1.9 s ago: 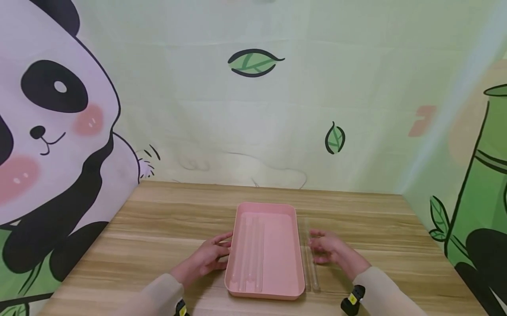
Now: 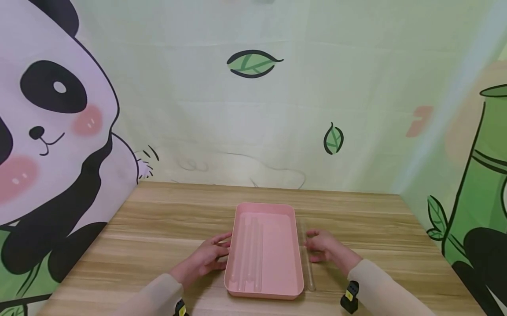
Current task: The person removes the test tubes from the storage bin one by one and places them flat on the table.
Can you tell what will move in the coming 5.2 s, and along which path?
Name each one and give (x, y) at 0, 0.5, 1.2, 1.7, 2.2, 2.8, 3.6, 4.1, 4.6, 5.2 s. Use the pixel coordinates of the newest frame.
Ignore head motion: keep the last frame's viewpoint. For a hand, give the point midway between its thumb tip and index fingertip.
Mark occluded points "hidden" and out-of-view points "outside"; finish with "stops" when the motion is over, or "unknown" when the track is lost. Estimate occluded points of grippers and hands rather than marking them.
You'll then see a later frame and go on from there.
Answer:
right hand: (299, 233) (301, 233) (303, 233) (310, 224) (304, 219) (288, 213) (268, 215) (263, 217) (257, 223) (256, 226)

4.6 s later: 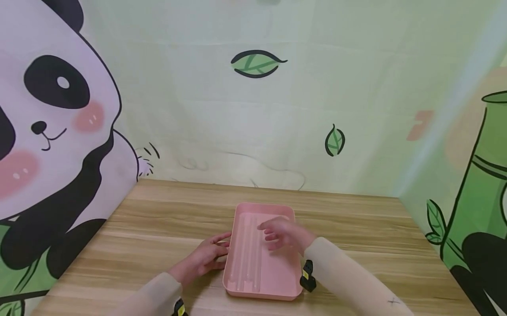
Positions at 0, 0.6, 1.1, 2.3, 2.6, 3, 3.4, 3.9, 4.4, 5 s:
clear glass test tube: (257, 255) (257, 255) (258, 254) (259, 255) (259, 255) (260, 254) (262, 249) (267, 244) (281, 240) (303, 243)
right hand: (257, 223) (255, 226) (253, 229) (258, 229) (257, 228) (259, 226) (259, 220) (264, 212) (276, 208) (296, 212)

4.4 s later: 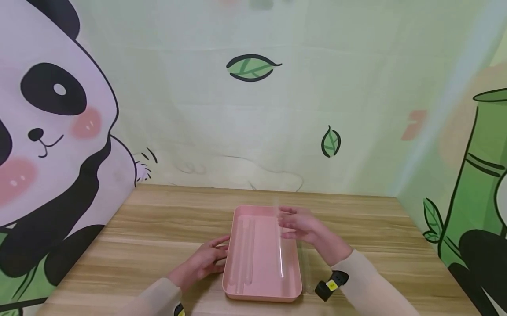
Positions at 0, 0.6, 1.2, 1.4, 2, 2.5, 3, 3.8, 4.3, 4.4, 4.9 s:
clear glass test tube: (280, 241) (302, 244) (317, 251) (319, 252) (318, 255) (315, 256) stops
right hand: (274, 210) (294, 213) (308, 222) (310, 224) (308, 227) (305, 228) stops

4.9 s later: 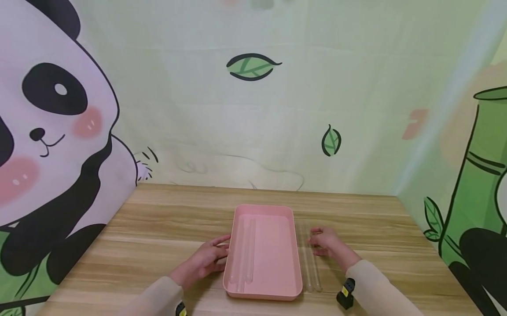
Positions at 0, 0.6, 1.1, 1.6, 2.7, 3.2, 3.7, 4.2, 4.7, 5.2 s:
right hand: (302, 229) (304, 228) (309, 227) (312, 216) (278, 208) (264, 210) (257, 212) (252, 218) (248, 221) (247, 226)

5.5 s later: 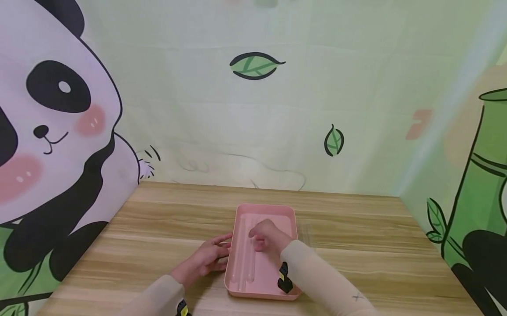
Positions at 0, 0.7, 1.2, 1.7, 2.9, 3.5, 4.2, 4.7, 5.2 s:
clear glass test tube: (252, 250) (253, 249) (253, 249) (254, 247) (264, 239) (275, 239) (294, 243) (304, 249) (315, 250)
right hand: (248, 229) (250, 228) (252, 226) (252, 226) (261, 213) (270, 212) (286, 217) (296, 221) (307, 224)

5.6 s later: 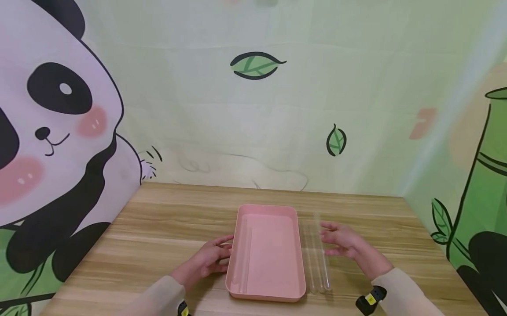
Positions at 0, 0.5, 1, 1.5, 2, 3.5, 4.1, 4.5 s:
right hand: (313, 224) (315, 226) (315, 230) (315, 231) (314, 231) (314, 232) (319, 227) (324, 229)

